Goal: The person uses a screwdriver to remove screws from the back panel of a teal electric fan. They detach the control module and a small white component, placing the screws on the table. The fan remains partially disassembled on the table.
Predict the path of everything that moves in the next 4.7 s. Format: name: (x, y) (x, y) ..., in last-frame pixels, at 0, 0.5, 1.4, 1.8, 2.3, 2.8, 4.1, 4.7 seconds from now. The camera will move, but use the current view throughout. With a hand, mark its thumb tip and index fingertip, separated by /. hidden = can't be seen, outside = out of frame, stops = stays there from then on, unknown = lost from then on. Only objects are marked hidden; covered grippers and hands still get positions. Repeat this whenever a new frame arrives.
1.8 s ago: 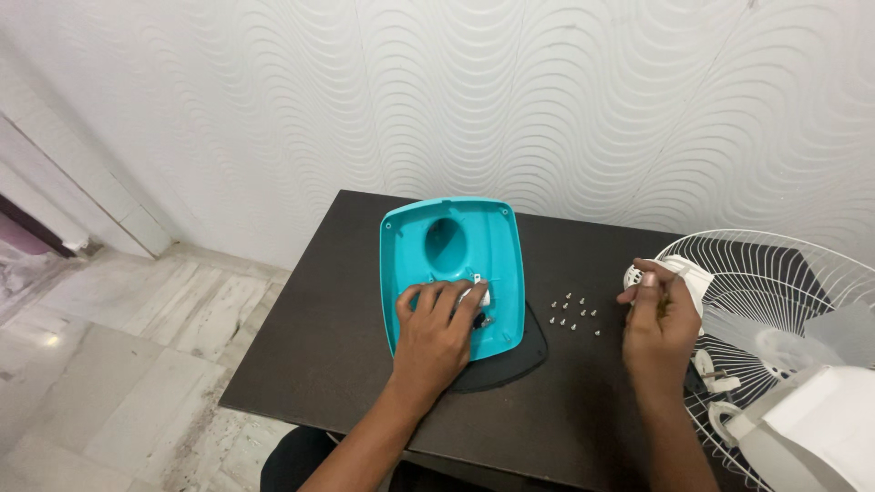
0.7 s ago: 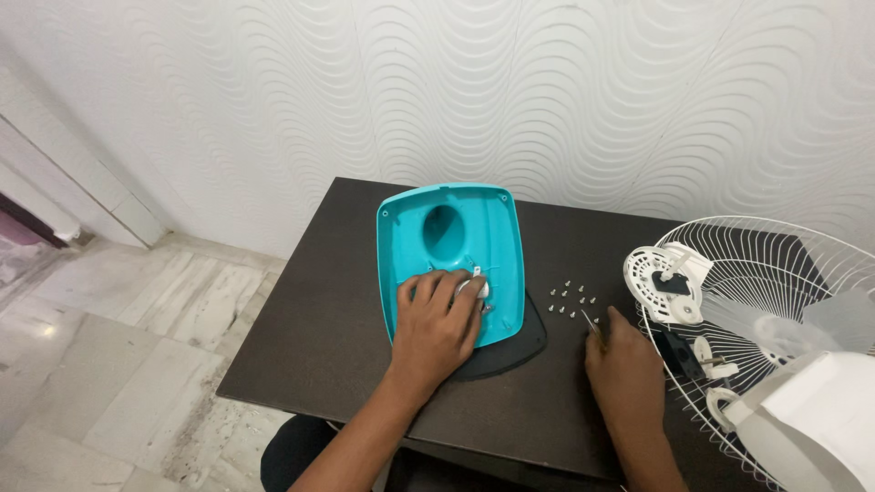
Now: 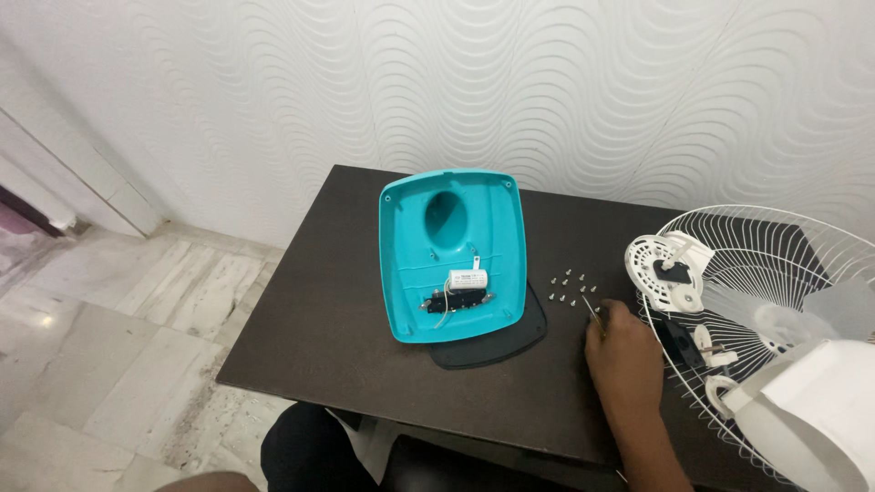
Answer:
yellow-handled screwdriver: (597, 317) (594, 321) (600, 325) (566, 309) (540, 291) (541, 291) (544, 290) (548, 291)
white capacitor with wire: (468, 279) (468, 279) (474, 280) (472, 272) (480, 285) (487, 289) (490, 294) (491, 295)
right hand: (595, 322)/(607, 307) (588, 321)/(599, 310) (584, 318)/(592, 321) (530, 300)/(531, 290) (500, 276)/(501, 267) (501, 282)/(501, 268) (503, 281)/(503, 273) (506, 278)/(504, 266)

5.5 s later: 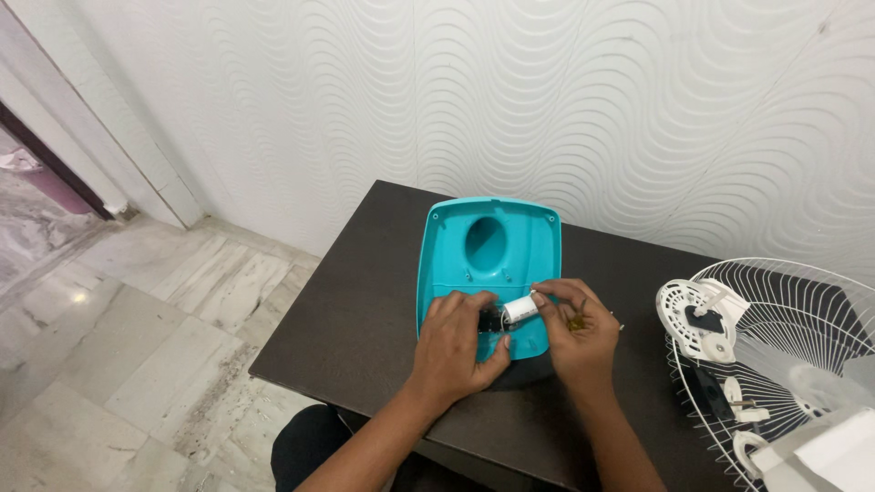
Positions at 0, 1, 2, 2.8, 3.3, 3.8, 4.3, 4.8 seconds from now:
yellow-handled screwdriver: (578, 321) (553, 308) (553, 311) (552, 318) (608, 359) (627, 365) (637, 367) (589, 322)
white capacitor with wire: (521, 309) (500, 302) (497, 300) (498, 300) (546, 351) (562, 357) (571, 357) (529, 318)
left hand: (507, 337)/(493, 301) (494, 316)/(493, 292) (489, 311)/(490, 289) (491, 312)/(493, 291) (550, 440)/(538, 390) outside/(623, 466) outside/(637, 435) (523, 348)/(525, 314)
right hand: (538, 298)/(536, 288) (512, 289)/(514, 282) (510, 292)/(513, 284) (512, 296)/(517, 280) (568, 332)/(565, 320) (584, 342)/(579, 332) (588, 340)/(584, 331) (542, 304)/(546, 295)

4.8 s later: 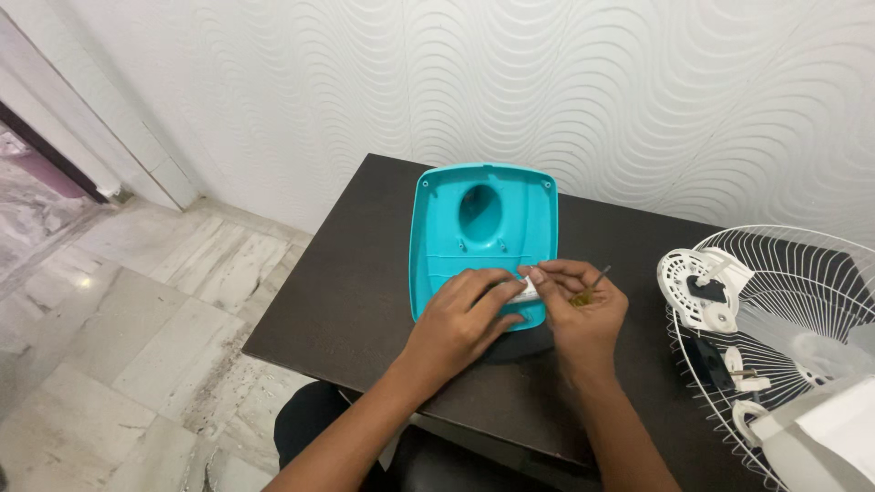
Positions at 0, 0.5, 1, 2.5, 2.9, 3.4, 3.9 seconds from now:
yellow-handled screwdriver: (585, 294) (566, 300) (548, 288) (556, 276) (529, 257) (526, 249) (523, 248)
white capacitor with wire: (524, 291) (494, 274) stops
left hand: (517, 321)/(519, 286) (483, 289)/(486, 264) stops
right hand: (537, 277)/(542, 268) (552, 297)/(571, 278) (534, 285)/(537, 270) (540, 283)/(533, 262) (509, 275)/(510, 258) (505, 265)/(509, 254) (502, 263)/(508, 253)

